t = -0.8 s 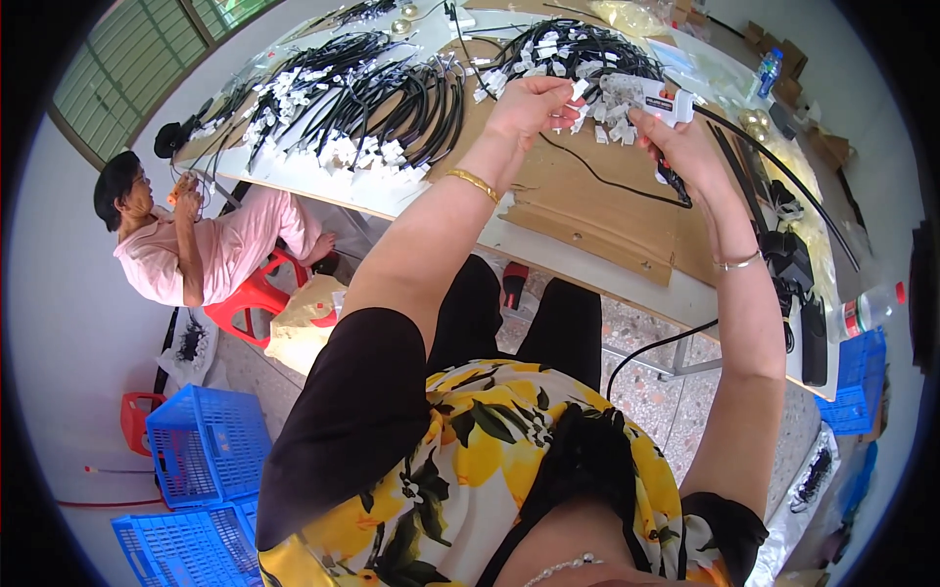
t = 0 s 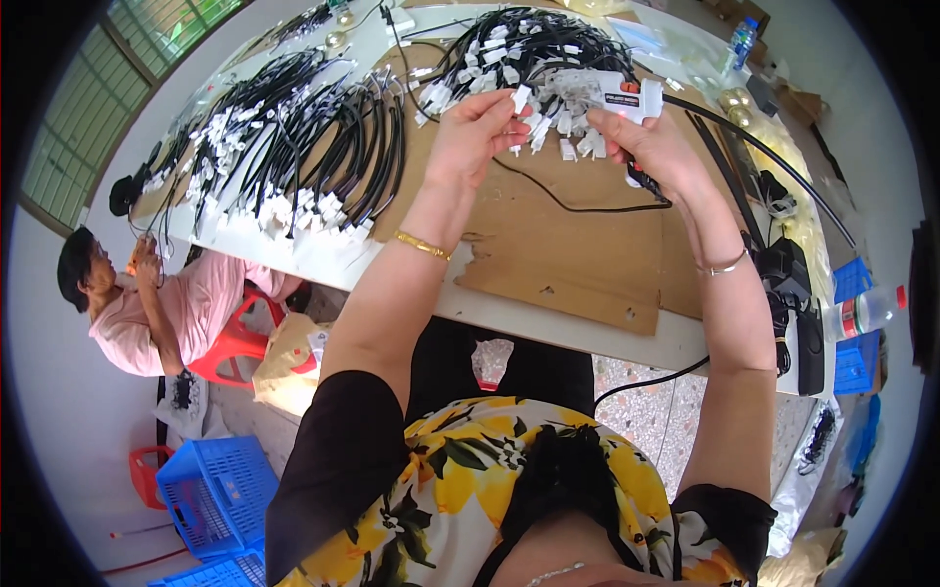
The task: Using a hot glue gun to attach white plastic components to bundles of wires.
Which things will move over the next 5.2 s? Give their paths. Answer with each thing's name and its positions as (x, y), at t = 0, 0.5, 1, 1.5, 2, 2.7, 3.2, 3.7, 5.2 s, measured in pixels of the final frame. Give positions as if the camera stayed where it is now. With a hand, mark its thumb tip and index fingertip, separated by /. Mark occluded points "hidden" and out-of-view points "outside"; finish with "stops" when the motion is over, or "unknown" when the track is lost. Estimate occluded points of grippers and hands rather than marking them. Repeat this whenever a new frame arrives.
white hot glue gun: (614, 95) (611, 93) (604, 87) (591, 77) (591, 76) (587, 78) (584, 75) (600, 73) (607, 72)
right hand: (591, 115)/(601, 123) (592, 116)/(595, 119) (587, 116)/(590, 115) (573, 103)/(591, 103) (576, 109)/(587, 104) (565, 109)/(581, 106) (568, 111)/(584, 113) (586, 100)/(594, 107) (592, 101)/(603, 119)

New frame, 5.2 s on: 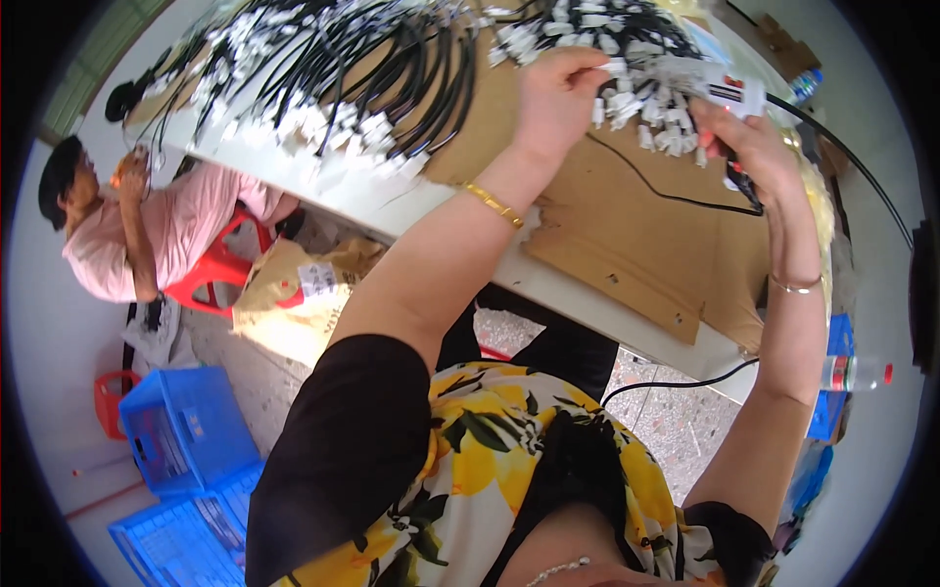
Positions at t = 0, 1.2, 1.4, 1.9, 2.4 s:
white hot glue gun: (718, 87) (684, 113) (689, 129) (788, 144) (706, 125)
black wire with white plastic connector: (614, 66) (532, 97) (576, 105) (581, 38) (575, 75)
left hand: (601, 74)/(603, 61) (500, 112)/(520, 101) (564, 123)/(579, 109) (567, 56)/(574, 45) (562, 77)/(563, 67)
right hand: (697, 108)/(697, 127) (650, 147)/(652, 146) (659, 159)/(656, 153) (749, 155)/(733, 153) (685, 144)/(673, 133)

